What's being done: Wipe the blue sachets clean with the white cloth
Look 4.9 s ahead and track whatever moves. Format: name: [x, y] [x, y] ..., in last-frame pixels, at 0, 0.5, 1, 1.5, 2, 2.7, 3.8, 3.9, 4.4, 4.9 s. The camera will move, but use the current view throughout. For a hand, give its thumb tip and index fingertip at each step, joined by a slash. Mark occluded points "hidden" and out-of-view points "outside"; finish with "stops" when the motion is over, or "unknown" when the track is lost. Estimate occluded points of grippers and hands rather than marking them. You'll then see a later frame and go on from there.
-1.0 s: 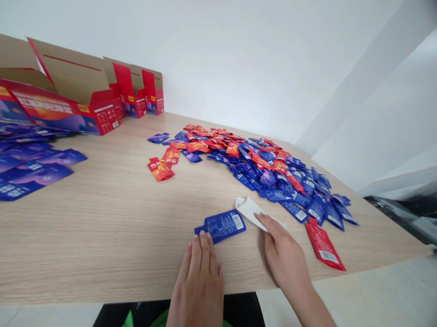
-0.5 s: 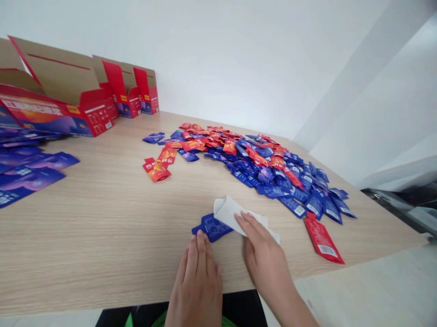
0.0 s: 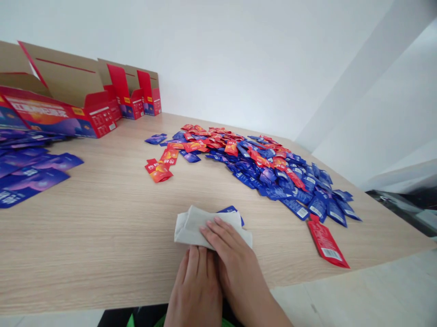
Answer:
white cloth: [208, 229] [226, 216] [258, 217] [216, 224] [211, 228] [212, 226] [214, 220] [219, 219] stops
right hand: [228, 247]/[204, 228] [247, 239]/[227, 218] [267, 231]/[252, 214] [232, 242]/[210, 222] [236, 244]/[212, 225] [235, 243]/[209, 226] [242, 230]/[219, 217] [241, 230]/[217, 216] [238, 231]/[215, 220] [240, 234]/[216, 220]

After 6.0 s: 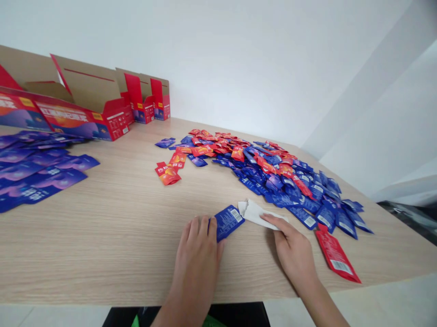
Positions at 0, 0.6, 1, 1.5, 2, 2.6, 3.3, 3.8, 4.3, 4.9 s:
blue sachet: [224, 223] [178, 206] [120, 196] [80, 183] [59, 180] [68, 182] [50, 174] [62, 182] stops
left hand: [217, 235]/[215, 219] [160, 204]/[164, 211] [122, 203]/[122, 193] [87, 198]/[89, 186] [52, 188]/[55, 174] [73, 196]/[75, 185] [78, 189]/[66, 179] [175, 186]/[175, 177] [206, 177]/[204, 166] [213, 187]/[211, 175]

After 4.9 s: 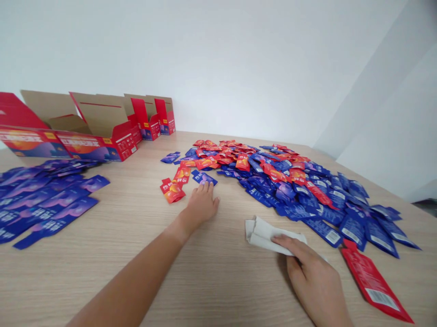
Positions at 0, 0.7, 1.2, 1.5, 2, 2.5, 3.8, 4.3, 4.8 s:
white cloth: [272, 237] [272, 236] [272, 233] [271, 227] [217, 237] [232, 225] [277, 240] [235, 241] [231, 235]
blue sachet: [204, 179] [226, 226] [230, 242] [227, 243] [225, 240] [227, 245] [228, 243] [228, 241] [226, 244]
left hand: [220, 201]/[216, 188] [226, 236]/[226, 221] [219, 265]/[217, 238] [215, 276]/[212, 246] [214, 283]/[213, 256] [214, 282]/[214, 253] [216, 279]/[211, 250] [212, 281]/[211, 254] [212, 281]/[213, 254]
right hand: [293, 254]/[274, 240] [293, 255]/[272, 238] [288, 248]/[271, 232] [283, 240]/[270, 225] [228, 257]/[205, 234] [254, 255]/[234, 224] [284, 259]/[262, 230] [248, 267]/[223, 238] [249, 259]/[228, 233]

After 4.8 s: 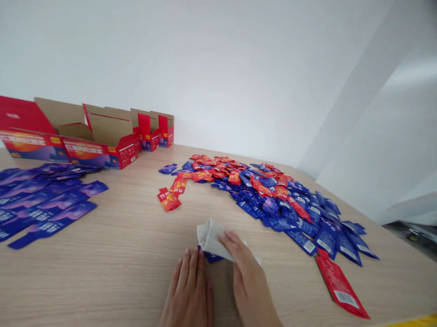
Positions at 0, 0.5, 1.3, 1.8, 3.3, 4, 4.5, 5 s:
white cloth: [222, 242] [264, 246] [245, 238] [260, 240] [237, 234] [231, 235] [259, 238] [250, 234]
right hand: [237, 264]/[219, 239] [268, 259]/[252, 237] [256, 259]/[237, 233] [266, 257]/[248, 233] [255, 254]/[235, 232] [251, 256]/[232, 234] [268, 256]/[248, 231] [260, 257]/[238, 232]

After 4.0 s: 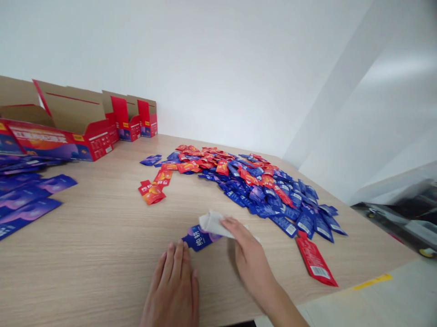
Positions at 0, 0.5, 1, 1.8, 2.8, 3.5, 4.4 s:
white cloth: [218, 225] [246, 226] [238, 223] [243, 225] [221, 228] [238, 225] [216, 223]
right hand: [238, 243]/[219, 224] [254, 242]/[236, 220] [246, 243]/[226, 221] [251, 240]/[233, 219] [235, 247]/[212, 226] [248, 242]/[229, 222] [237, 242]/[217, 223]

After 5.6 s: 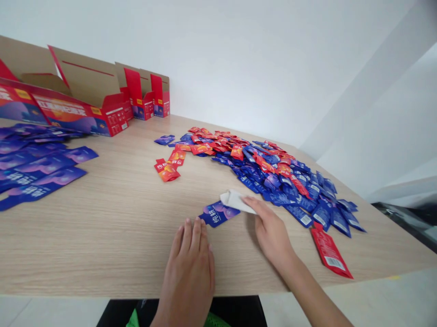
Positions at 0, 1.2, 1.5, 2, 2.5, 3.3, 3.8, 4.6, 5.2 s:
white cloth: [239, 203] [220, 208] [245, 204] [231, 211] [261, 210] [254, 219] [215, 231] [211, 230] [225, 221]
blue sachet: [220, 213] [218, 214] [220, 213] [219, 211] [223, 209] [227, 232] [228, 229] [227, 227] [223, 230]
left hand: [205, 250]/[206, 225] [206, 249]/[208, 226] [205, 249]/[205, 225] [204, 249]/[206, 225] [215, 223]/[213, 207] [215, 269]/[221, 241] [215, 283]/[223, 248] [214, 284]/[218, 251] [220, 280]/[217, 247]
right hand: [257, 218]/[239, 200] [242, 222]/[221, 207] [255, 221]/[237, 203] [247, 226]/[227, 208] [277, 218]/[267, 206] [266, 225]/[259, 207] [228, 245]/[207, 231] [222, 247]/[205, 231] [240, 243]/[224, 221]

